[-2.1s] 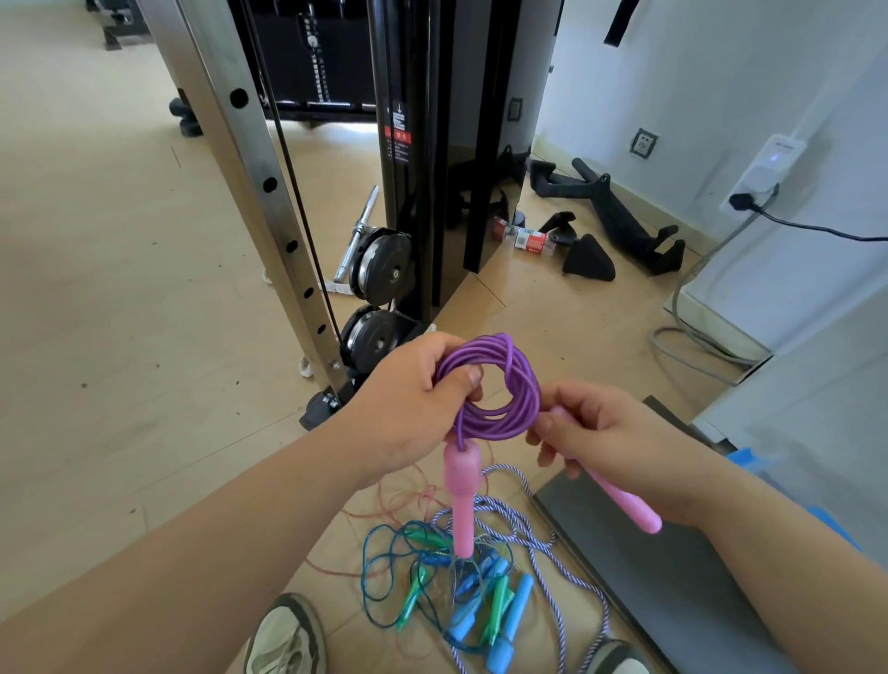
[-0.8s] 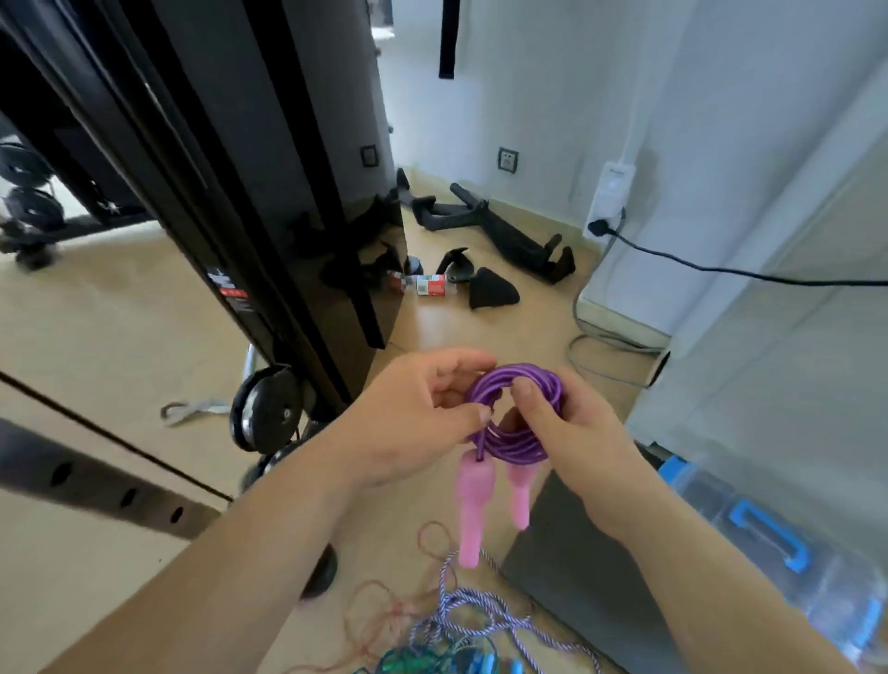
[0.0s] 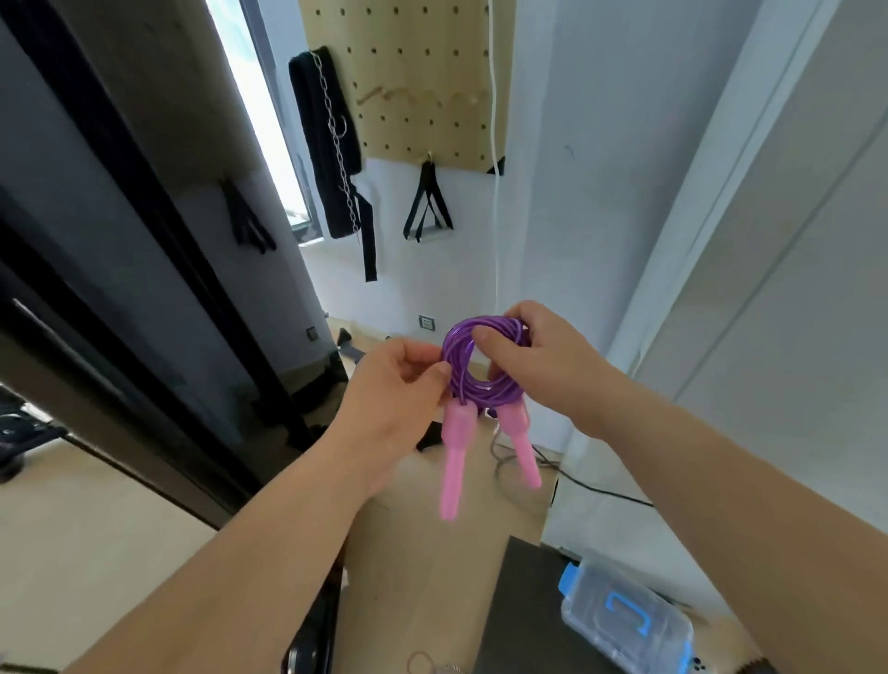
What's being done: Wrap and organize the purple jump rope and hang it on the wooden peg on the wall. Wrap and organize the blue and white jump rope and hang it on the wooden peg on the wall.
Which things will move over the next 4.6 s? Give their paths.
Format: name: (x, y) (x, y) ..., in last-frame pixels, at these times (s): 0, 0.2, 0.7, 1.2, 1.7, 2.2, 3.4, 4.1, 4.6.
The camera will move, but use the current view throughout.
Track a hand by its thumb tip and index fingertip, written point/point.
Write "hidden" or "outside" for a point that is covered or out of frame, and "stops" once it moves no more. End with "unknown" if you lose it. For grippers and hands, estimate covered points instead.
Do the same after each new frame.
purple jump rope with pink handles: (484, 393) (487, 309) (467, 180) (401, 64) outside outside outside (325, 8) hidden
left hand: (447, 365)/(446, 356) (453, 295)/(449, 292) (436, 165)/(445, 142) (381, 57)/(388, 52) outside outside outside (332, 152)/(331, 150) (314, 221)/(317, 223)
right hand: (474, 326)/(489, 335) (477, 252)/(484, 261) (464, 134)/(472, 143) (398, 29)/(412, 46) outside outside outside (350, 143)/(349, 150) (312, 220)/(315, 228)

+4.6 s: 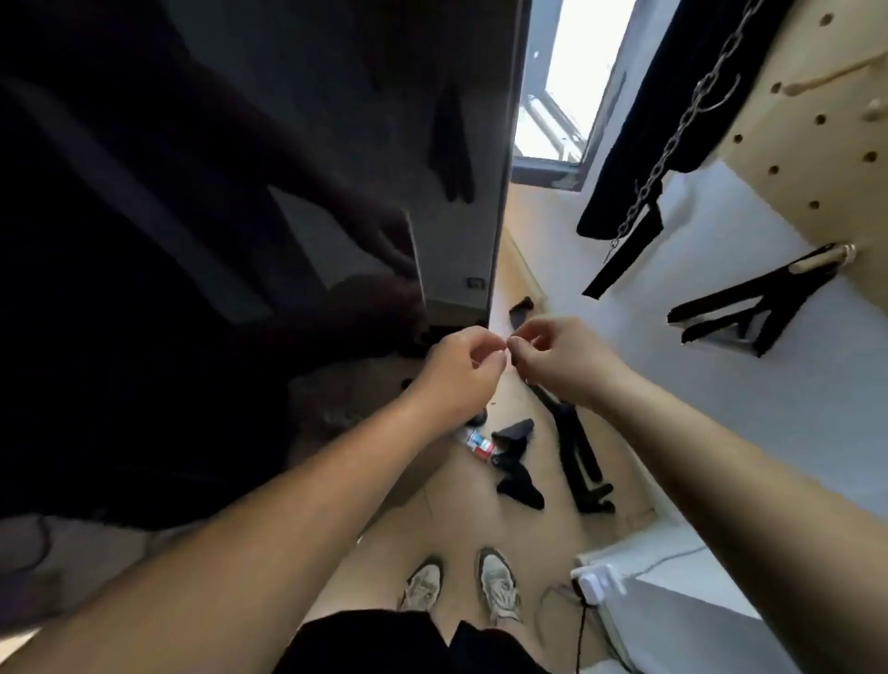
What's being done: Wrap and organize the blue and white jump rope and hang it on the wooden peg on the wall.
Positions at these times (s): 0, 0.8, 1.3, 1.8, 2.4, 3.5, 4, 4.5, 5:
left hand: (502, 349)/(511, 343) outside outside outside outside outside outside outside outside
right hand: (506, 335)/(505, 341) outside outside outside outside outside outside outside outside

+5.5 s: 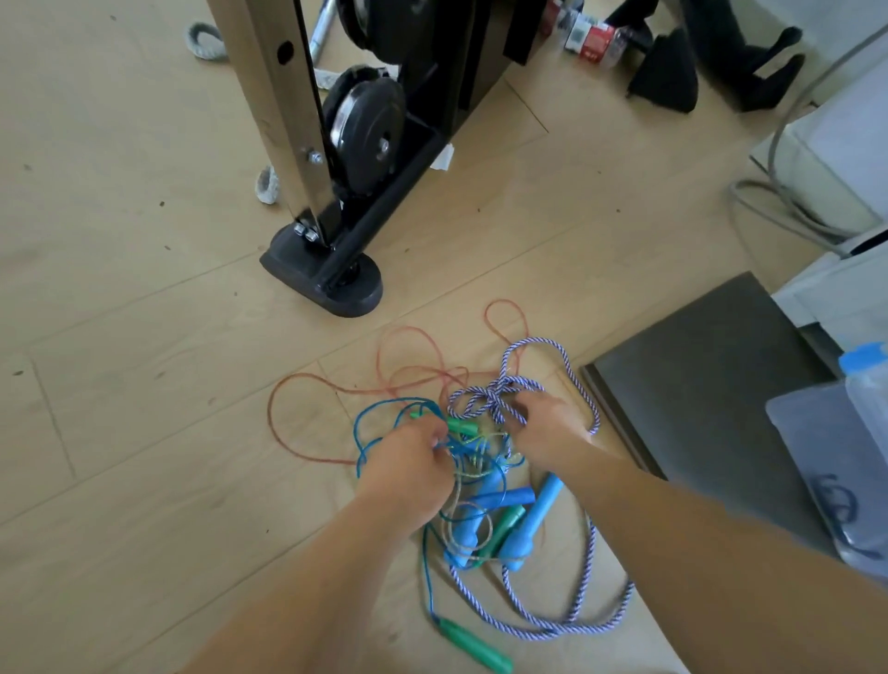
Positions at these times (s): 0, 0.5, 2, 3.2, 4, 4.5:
blue and white jump rope with blue handles: (513, 452) (541, 483) hidden hidden (727, 479) hidden
tangle of thin jump ropes with green and blue handles: (451, 466) (448, 499) hidden hidden hidden hidden
left hand: (433, 443)/(444, 434) (424, 442)/(435, 428) (790, 414)/(662, 481) unknown
right hand: (502, 418)/(508, 407) (501, 415)/(511, 427) unknown

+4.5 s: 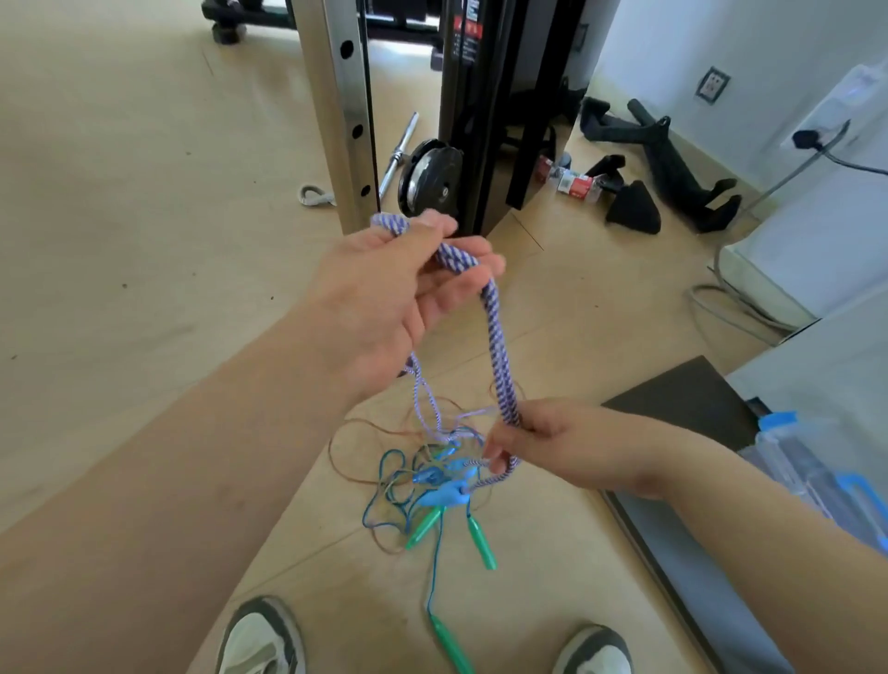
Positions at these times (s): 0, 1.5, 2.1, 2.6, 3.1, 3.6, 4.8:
blue and white jump rope with blue handles: (497, 361) (494, 413) (471, 429) (513, 372) (483, 390) (533, 360) (516, 355)
left hand: (437, 217)/(459, 233) (450, 414)/(421, 439) (474, 321)/(481, 322) (480, 395)/(461, 426) (444, 252)/(447, 288) (544, 364)/(524, 400) (480, 371)/(465, 415)
right hand: (489, 429)/(493, 461) (532, 341)/(515, 388) (523, 324)/(484, 360) (604, 245)/(580, 255) (504, 315)/(483, 357) (564, 303)/(547, 329) (530, 278)/(514, 294)

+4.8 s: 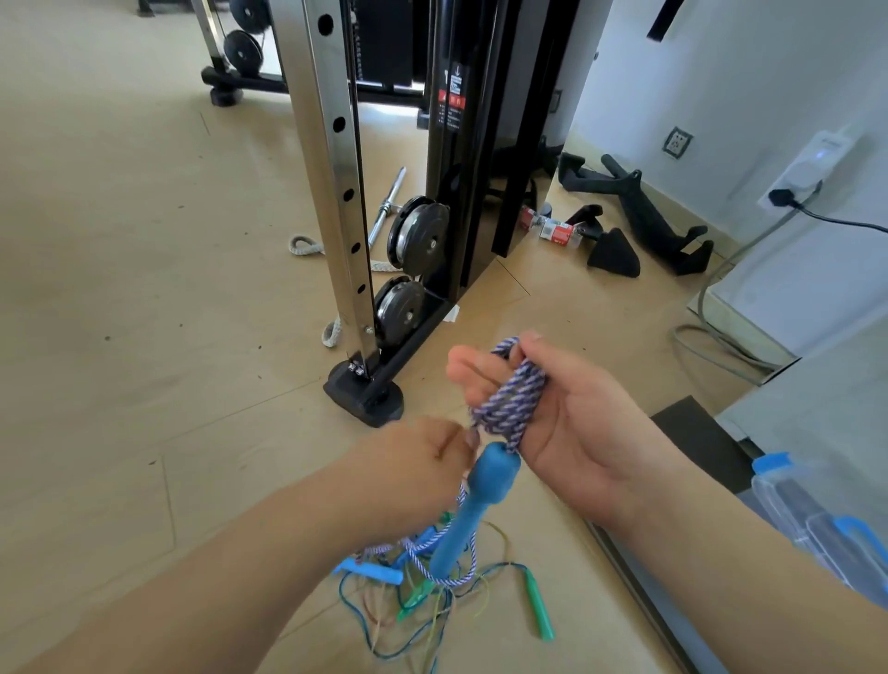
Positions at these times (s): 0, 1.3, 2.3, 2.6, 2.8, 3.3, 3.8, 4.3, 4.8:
blue and white jump rope with blue handles: (506, 414) (501, 424) (537, 426) (522, 438) (508, 452) (518, 408) (526, 415) (544, 387) (489, 440)
left hand: (471, 431)/(457, 476) (456, 337)/(452, 375) (448, 439)/(449, 411) (468, 386)/(474, 376) (460, 363)/(448, 401) (515, 419)/(505, 451) (473, 436)/(456, 488) (497, 471)/(484, 477) (448, 375)/(439, 419)
right hand: (517, 337)/(502, 355) (492, 368)/(466, 420) (519, 416)/(513, 397) (497, 396)/(491, 422) (493, 389)/(493, 435) (494, 403)/(494, 418) (551, 326)/(534, 372) (511, 392)/(526, 385) (498, 359)/(506, 409)

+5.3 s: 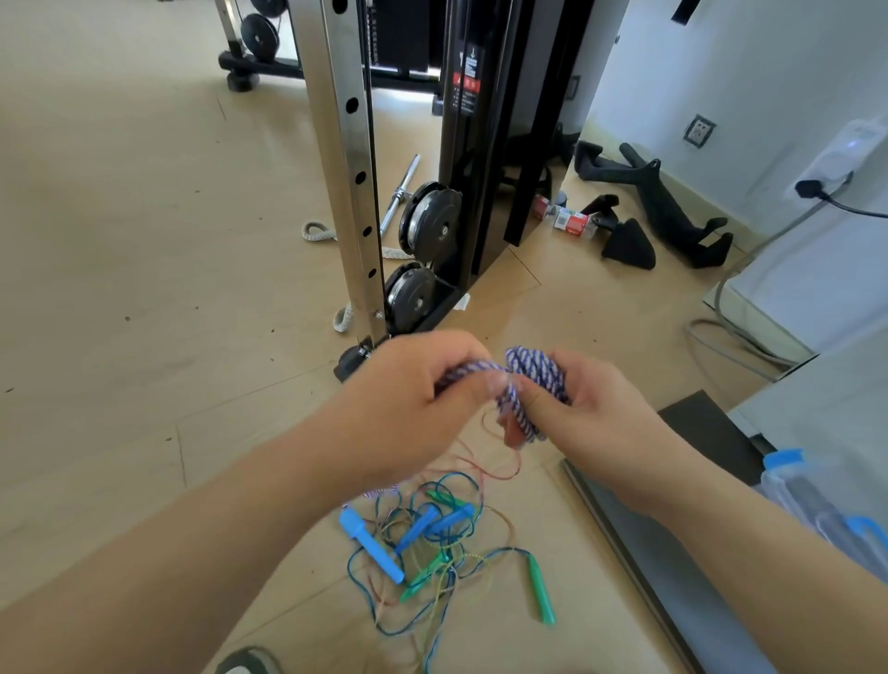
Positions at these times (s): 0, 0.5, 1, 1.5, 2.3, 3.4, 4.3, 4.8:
blue and white jump rope with blue handles: (527, 389) (513, 419) (512, 439) (559, 373) (532, 389) (506, 437) (522, 417) (540, 390)
left hand: (503, 381)/(491, 400) (459, 402)/(430, 442) (463, 377)/(432, 425) (544, 452)/(524, 475) (488, 472)/(461, 501) (480, 412)/(502, 386) (480, 414)/(501, 441) (528, 406)/(529, 414)
right hand: (509, 377)/(512, 394) (503, 366)/(548, 406) (502, 364)/(524, 415) (535, 358)/(548, 387) (538, 340)/(504, 345) (499, 427)/(485, 415) (516, 382)/(510, 412) (529, 384)/(556, 402)

